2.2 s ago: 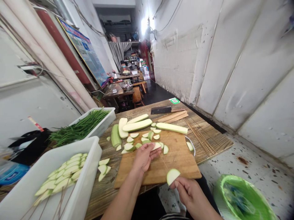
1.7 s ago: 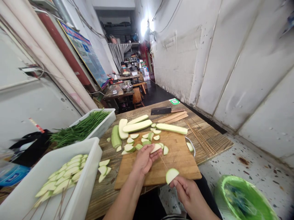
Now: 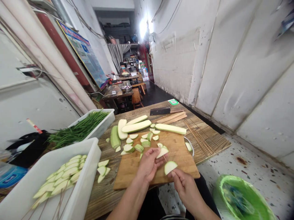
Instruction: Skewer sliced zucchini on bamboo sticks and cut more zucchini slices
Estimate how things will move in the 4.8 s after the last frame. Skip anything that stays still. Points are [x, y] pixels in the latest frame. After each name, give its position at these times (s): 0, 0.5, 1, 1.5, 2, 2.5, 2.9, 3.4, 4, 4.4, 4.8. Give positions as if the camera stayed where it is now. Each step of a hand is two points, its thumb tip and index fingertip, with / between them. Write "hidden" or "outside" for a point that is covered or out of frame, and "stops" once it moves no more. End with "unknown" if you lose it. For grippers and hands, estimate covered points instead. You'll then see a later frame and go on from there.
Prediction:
bamboo skewer with zucchini slices: [169, 164] [180, 155] [178, 157] [176, 160] [175, 160] [176, 160] [168, 170] [168, 172] [168, 172] [169, 169] [167, 171]
half-moon zucchini slice: [163, 152] [178, 150] [176, 153] [173, 156] [173, 156] [174, 157] [165, 165] [166, 168] [165, 168] [166, 165] [165, 167]
half-moon zucchini slice: [146, 144] [146, 144] [146, 144] [145, 145] [147, 145] [150, 145] [153, 146] [151, 145] [152, 146] [155, 144] [157, 145]
left hand: [163, 150]/[161, 152] [152, 145]/[148, 141] [149, 145]/[142, 145] [146, 148]/[142, 144] [144, 147]/[147, 145] unknown
right hand: [172, 171]/[171, 180] [183, 164]/[180, 170] [181, 165]/[178, 171] [179, 168]/[176, 175] [178, 168]/[176, 175] [179, 168]/[177, 176] [173, 180]/[172, 188] [174, 182]/[173, 192] [173, 182]/[171, 191] [172, 180]/[170, 189] [170, 183]/[167, 190]

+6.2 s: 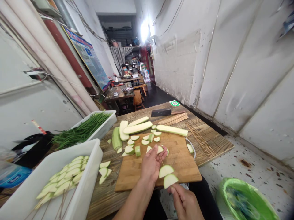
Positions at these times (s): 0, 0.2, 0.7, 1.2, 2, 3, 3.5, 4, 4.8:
bamboo skewer with zucchini slices: [168, 175] [169, 177] [169, 175] [171, 172] [179, 160] [172, 164] [173, 164] [172, 165] [163, 174]
half-moon zucchini slice: [166, 170] [167, 172] [167, 170] [169, 168] [178, 160] [172, 163] [172, 164] [171, 164] [163, 174]
half-moon zucchini slice: [160, 149] [160, 149] [160, 149] [164, 154] [175, 152] [168, 156] [169, 156] [167, 157] [158, 165]
half-moon zucchini slice: [138, 151] [138, 151] [138, 151] [138, 151] [138, 151] [140, 148] [140, 149] [138, 146] [149, 147]
left hand: [158, 146]/[161, 147] [158, 145]/[160, 146] [158, 146]/[160, 146] [162, 150]/[164, 149] [140, 155]/[144, 143] [142, 153]/[141, 137] [142, 152]/[143, 139] [141, 145]/[142, 142] [148, 145]/[148, 145]
right hand: [173, 189]/[169, 198] [173, 191]/[169, 199] [174, 188]/[169, 193] [175, 186]/[171, 192] [184, 176]/[181, 181] [178, 177]/[176, 186] [178, 179]/[176, 187] [177, 180]/[175, 189] [170, 189]/[168, 199]

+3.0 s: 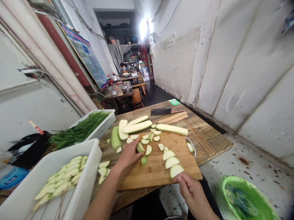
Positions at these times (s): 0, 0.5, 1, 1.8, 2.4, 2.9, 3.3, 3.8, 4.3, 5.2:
bamboo skewer with zucchini slices: [173, 163] [173, 164] [172, 164] [163, 174] [164, 173] [166, 171] [164, 171] [165, 173] [166, 172] [172, 162]
half-moon zucchini slice: [172, 163] [172, 163] [171, 164] [163, 173] [164, 172] [165, 171] [164, 170] [165, 172] [166, 171] [172, 164]
half-moon zucchini slice: [169, 155] [169, 156] [168, 156] [158, 165] [159, 164] [161, 162] [160, 162] [161, 163] [162, 162] [169, 156]
half-moon zucchini slice: [140, 148] [139, 149] [138, 146] [149, 147] [151, 148] [155, 149] [156, 148] [157, 148] [158, 150] [167, 149]
left hand: [142, 153]/[140, 137] [142, 152]/[143, 138] [141, 144]/[142, 141] [148, 145]/[148, 144] [150, 146]/[151, 145] [154, 146]/[156, 146] [154, 146]/[156, 142] [154, 146]/[157, 144] [156, 147]/[158, 145] [136, 147]/[135, 142]
right hand: [178, 177]/[176, 186] [179, 178]/[177, 187] [177, 179]/[175, 188] [171, 189]/[168, 198] [171, 188]/[169, 199] [171, 186]/[169, 195] [170, 187]/[167, 197] [170, 189]/[167, 198] [171, 187]/[168, 198] [177, 180]/[174, 187]

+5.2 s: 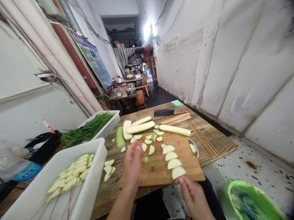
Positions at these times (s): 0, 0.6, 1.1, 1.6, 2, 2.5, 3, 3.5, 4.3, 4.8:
bamboo skewer with zucchini slices: [174, 162] [175, 159] [186, 157] [189, 157] [182, 162] [175, 168] [174, 169] [174, 169] [175, 160] [174, 161]
half-moon zucchini slice: [174, 164] [176, 161] [186, 158] [187, 159] [180, 164] [175, 171] [174, 171] [174, 172] [174, 162] [173, 162]
half-moon zucchini slice: [171, 156] [172, 154] [183, 151] [184, 152] [176, 157] [170, 163] [170, 164] [170, 164] [172, 154] [170, 155]
half-moon zucchini slice: [169, 149] [170, 147] [181, 145] [182, 145] [173, 150] [167, 155] [166, 157] [166, 157] [168, 148] [167, 149]
left hand: [139, 147]/[138, 142] [143, 156]/[144, 156] [162, 153]/[165, 149] [166, 153]/[166, 150] [162, 146]/[161, 145] [158, 145]/[160, 143] [159, 146]/[160, 145] [160, 146]/[162, 145] [170, 151]/[174, 153] [164, 148]/[168, 149]
right hand: [179, 179]/[176, 186] [181, 176]/[178, 184] [190, 173]/[187, 179] [193, 173]/[189, 180] [187, 180]/[185, 189] [183, 186]/[181, 195] [181, 186]/[180, 196] [182, 187]/[180, 196] [181, 177]/[180, 187] [180, 176]/[178, 186]

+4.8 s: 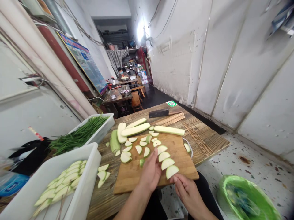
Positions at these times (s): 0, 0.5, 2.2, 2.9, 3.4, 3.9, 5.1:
bamboo skewer with zucchini slices: [167, 162] [170, 162] hidden [65, 187] stops
thin bamboo skewer: hidden hidden hidden hidden hidden [191, 132] [162, 168]
half-moon zucchini slice: hidden hidden hidden hidden hidden [156, 134] [153, 151]
left hand: [158, 149]/[162, 150] [150, 143]/[148, 138] [144, 178]/[147, 175] [168, 153]/[164, 146] [154, 143]/[157, 137] [156, 136]/[158, 137] [152, 148]/[154, 145]

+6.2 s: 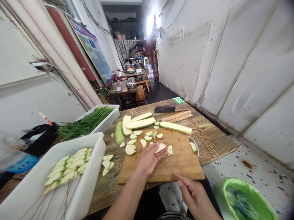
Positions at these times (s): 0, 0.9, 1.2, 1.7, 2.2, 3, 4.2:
thin bamboo skewer: [170, 166] [171, 166] [171, 166] [171, 166] [173, 162] [180, 159] [178, 163]
half-moon zucchini slice: [160, 148] [165, 149] [164, 149] [166, 150] [169, 155] [180, 160] [179, 164]
left hand: [160, 144]/[163, 143] [163, 146]/[165, 145] [162, 145]/[164, 144] [165, 146]/[167, 146] [168, 150]/[171, 150] [169, 147]/[170, 142] [156, 139]/[156, 127]
right hand: [179, 182]/[171, 176] [177, 180]/[169, 175] [177, 182]/[169, 176] [177, 181]/[169, 175] [177, 175]/[170, 172] [181, 166]/[177, 170] [180, 170]/[178, 176]

